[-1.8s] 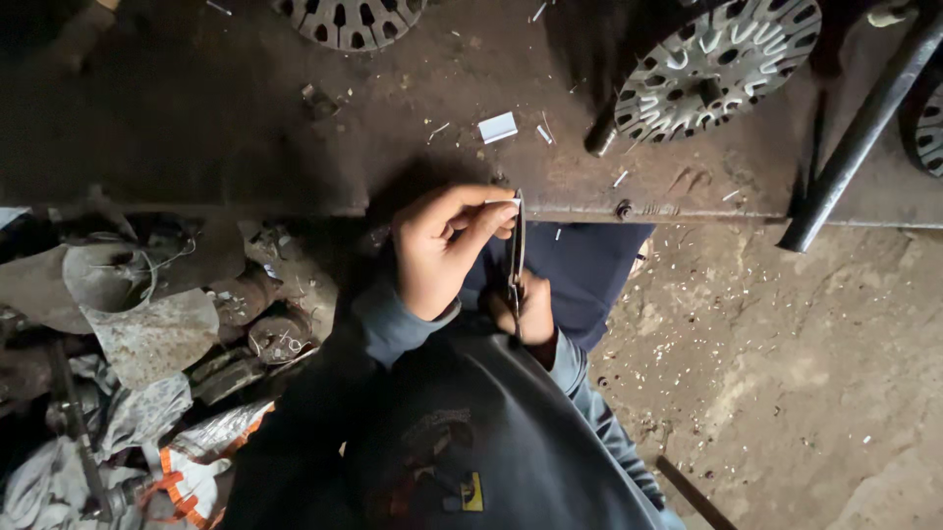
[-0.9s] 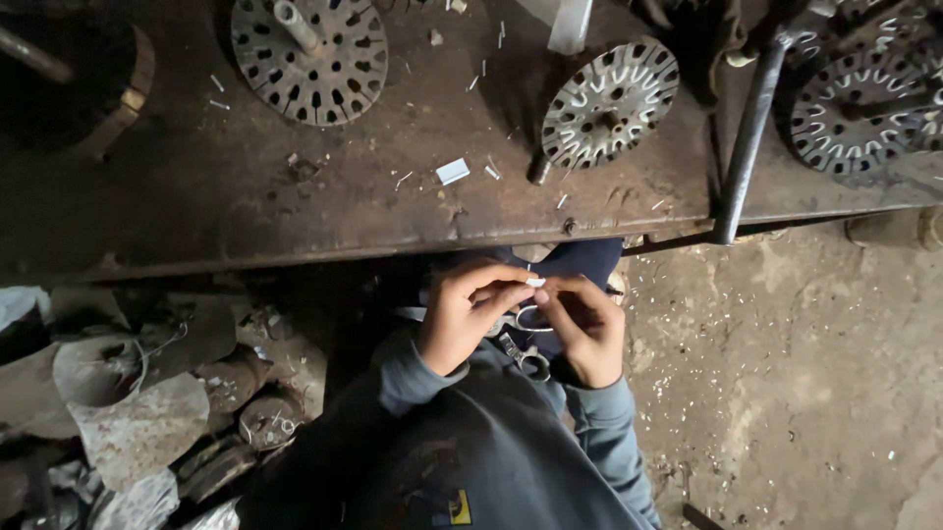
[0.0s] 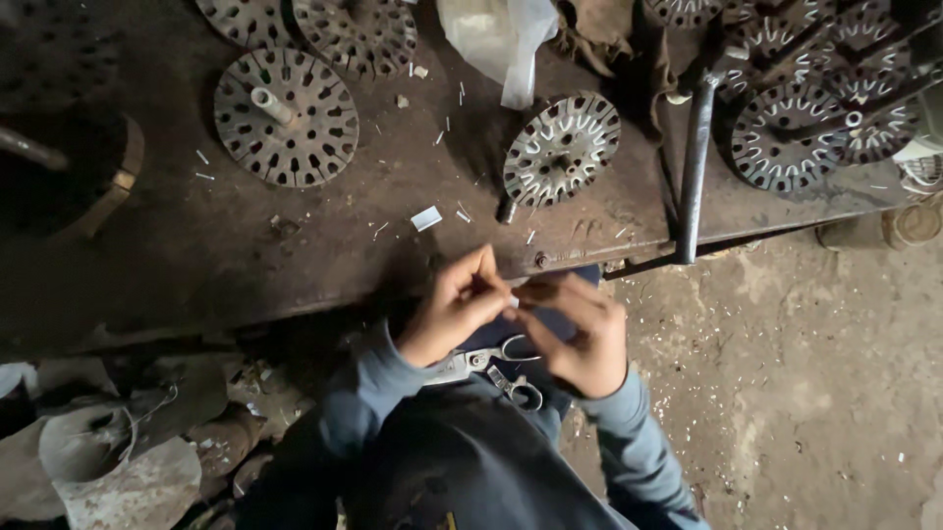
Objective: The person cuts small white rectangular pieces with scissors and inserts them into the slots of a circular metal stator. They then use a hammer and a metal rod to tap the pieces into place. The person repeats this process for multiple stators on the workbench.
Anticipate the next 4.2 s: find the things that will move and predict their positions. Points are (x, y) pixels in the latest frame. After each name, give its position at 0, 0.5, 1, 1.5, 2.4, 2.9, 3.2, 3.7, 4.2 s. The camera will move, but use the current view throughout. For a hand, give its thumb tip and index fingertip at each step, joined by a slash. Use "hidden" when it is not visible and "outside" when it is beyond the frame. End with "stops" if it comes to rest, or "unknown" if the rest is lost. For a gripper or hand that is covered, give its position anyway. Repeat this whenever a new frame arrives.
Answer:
stator with white slot inserts: (561, 150) (583, 135) (557, 160) (550, 163) (567, 152) (555, 158) (582, 174) (614, 204) (703, 37)
hammer with metal handle: (698, 155) (698, 155) (698, 155) (698, 155) (705, 72) (553, 37) (571, 32) (570, 47) (570, 47)
short metal rod: (508, 206) (508, 206) (508, 206) (508, 206) (508, 206) (508, 206) (508, 206) (508, 206) (544, 136)
translucent plastic bag: (498, 38) (498, 38) (498, 38) (498, 38) (498, 38) outside outside stops
left hand: (511, 294)/(494, 294) (520, 176)/(520, 128) (538, 180)/(521, 138) (531, 170)/(520, 144) (540, 164)/(516, 169) (531, 174)/(524, 132) (545, 186)/(548, 153) (553, 192)/(551, 147) (548, 171)/(549, 148)
right hand: (522, 314)/(525, 296) (542, 190)/(545, 170) (564, 164)/(566, 103) (550, 161)/(565, 101) (671, 126)/(691, 132) (577, 67)/(584, 50) (605, 111)/(604, 135) (666, 145)/(654, 166) (728, 13)/(753, 8)

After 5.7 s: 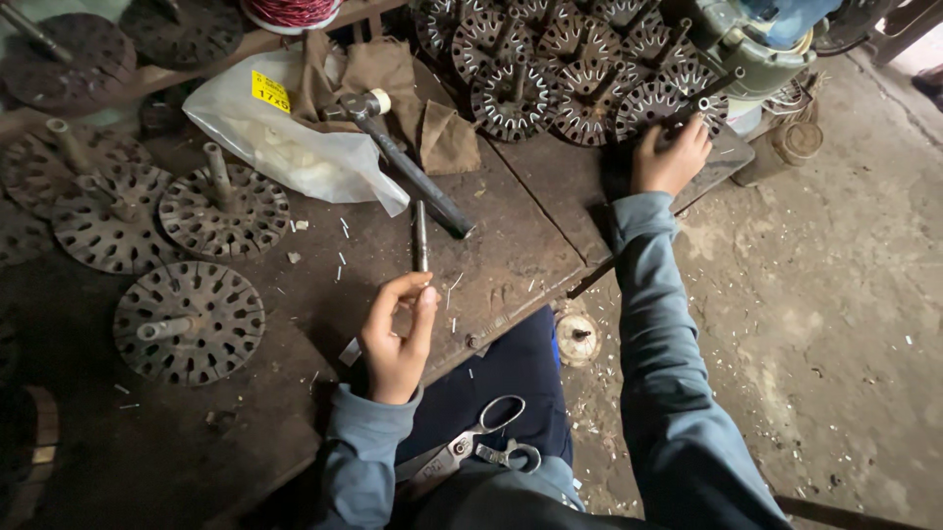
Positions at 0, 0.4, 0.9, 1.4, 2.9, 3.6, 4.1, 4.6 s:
stator with white slot inserts: (514, 100) (514, 100) (514, 100) (514, 100) (522, 98) (510, 71) stops
short metal rod: (421, 250) (430, 263) (433, 277) (433, 270) (420, 289) (396, 289) stops
left hand: (430, 295)/(426, 277) (427, 297)/(427, 285) (429, 305)/(428, 293) (432, 304)/(430, 291) (432, 320)/(428, 305) (216, 447)/(198, 439) outside (122, 334)/(130, 339)
right hand: (658, 124)/(697, 109) (641, 117)/(648, 139) (577, 151)/(617, 138) (592, 142)/(623, 125) (527, 88)/(546, 70) unknown

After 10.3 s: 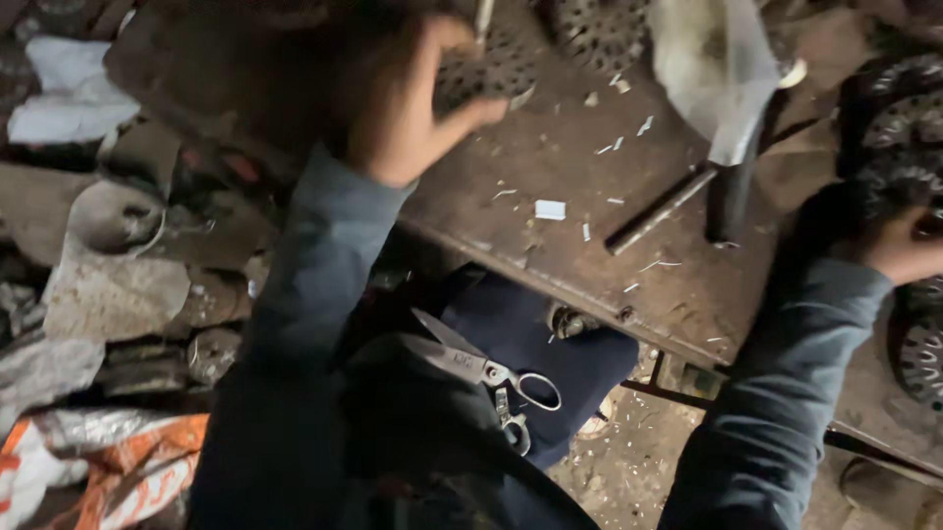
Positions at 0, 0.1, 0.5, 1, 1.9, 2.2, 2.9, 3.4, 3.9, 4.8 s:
hammer with metal handle: (735, 162) (735, 162) (735, 162) (736, 167) (928, 201) (939, 159) (592, 167) (602, 167) (580, 168) (613, 206)
bare slotted stator with shaft: (479, 66) (471, 67) (471, 48) (405, 195) (472, 148) (464, 142) (452, 129) (447, 128) (445, 133) (486, 145)
brown cloth rag: (803, 132) (803, 132) (803, 132) (809, 99) (823, 14) (791, 131) stops
left hand: (493, 106)/(459, 50) (472, 131)/(469, 88) (466, 60)/(472, 24) (389, 161)/(374, 128) (477, 148)/(464, 118) (478, 141)/(470, 114) (460, 123)/(452, 97) (437, 119)/(424, 88) (434, 123)/(422, 94) (477, 161)/(468, 127)
right hand: (924, 186)/outside (931, 190)/outside (919, 203)/outside (766, 154)/(781, 160) (854, 217)/(910, 201) (829, 213)/outside (555, 268)/(598, 237) (560, 271)/(601, 233) (558, 268)/(587, 238) (587, 308)/(625, 276)

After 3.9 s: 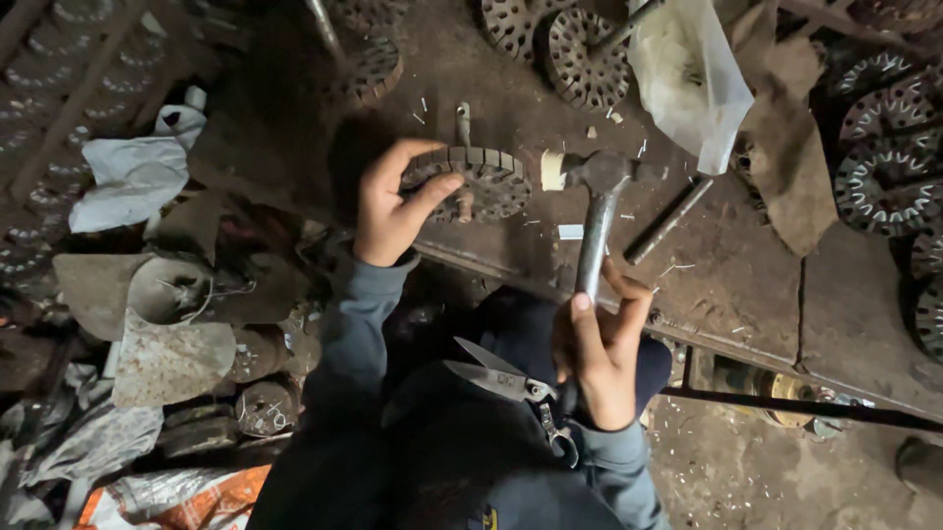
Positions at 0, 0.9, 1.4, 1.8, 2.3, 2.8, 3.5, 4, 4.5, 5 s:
hammer with metal handle: (598, 221) (629, 253) (630, 246) (605, 247) (580, 264) (510, 252) (478, 227) (499, 225) (497, 233) (499, 224)
bare slotted stator with shaft: (467, 184) (507, 194) (508, 206) (500, 208) (428, 271) (432, 274) (431, 277) (432, 271) (432, 274) (414, 258)
left hand: (457, 176)/(445, 152) (499, 208)/(490, 180) (517, 216)/(517, 184) (514, 217)/(488, 194) (396, 236)/(392, 245) (411, 241)/(415, 239) (410, 244)/(414, 238) (409, 241)/(411, 242) (408, 242)/(407, 232) (381, 235)/(379, 237)
right hand: (579, 296)/(602, 266) (608, 330)/(639, 298) (624, 337)/(664, 290) (608, 333)/(643, 280) (581, 324)/(608, 291) (529, 309)/(552, 263) (539, 297)/(550, 248) (560, 299)/(578, 246) (570, 289)/(581, 243) (577, 288)/(586, 242)

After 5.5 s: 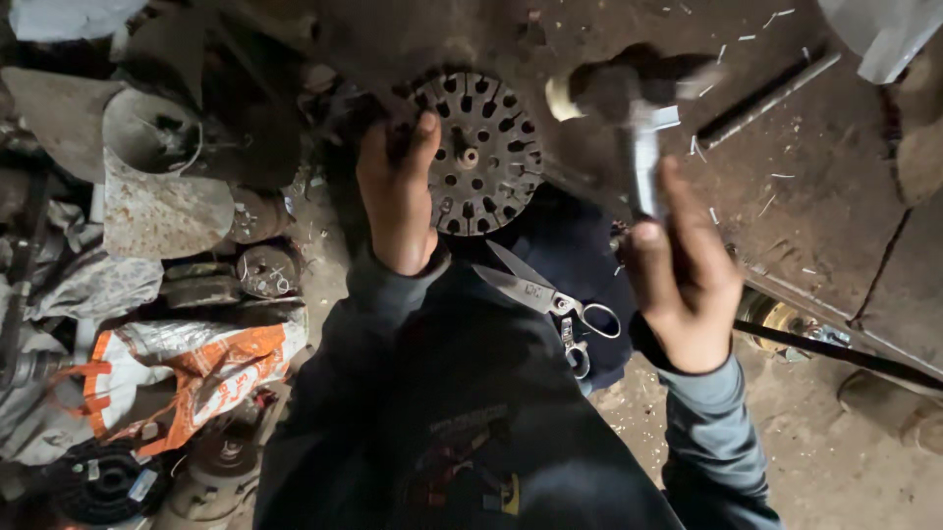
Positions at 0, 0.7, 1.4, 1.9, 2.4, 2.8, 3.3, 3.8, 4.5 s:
hammer with metal handle: (642, 150) (750, 126) (602, 146) (618, 166) (682, 126) (742, 137) (798, 159) (791, 172) (802, 170)
bare slotted stator with shaft: (467, 155) (472, 159) (478, 166) (481, 173) (471, 219) (521, 259) (685, 88) (690, 168) (698, 155)
left hand: (427, 120)/(423, 127) (457, 136)/(448, 119) (465, 140)/(450, 121) (465, 148)/(451, 132) (452, 187)/(444, 161) (494, 209)/(520, 165) (713, 131)/(696, 90) (688, 179)/(704, 124) (727, 178)/(700, 123)
right hand: (642, 229)/(666, 167) (704, 230)/(762, 173) (637, 224)/(667, 162) (619, 237)/(635, 191) (669, 197)/(698, 150) (754, 164)/(776, 139) (786, 178)/(824, 165) (779, 186)/(815, 175) (790, 198)/(823, 178)

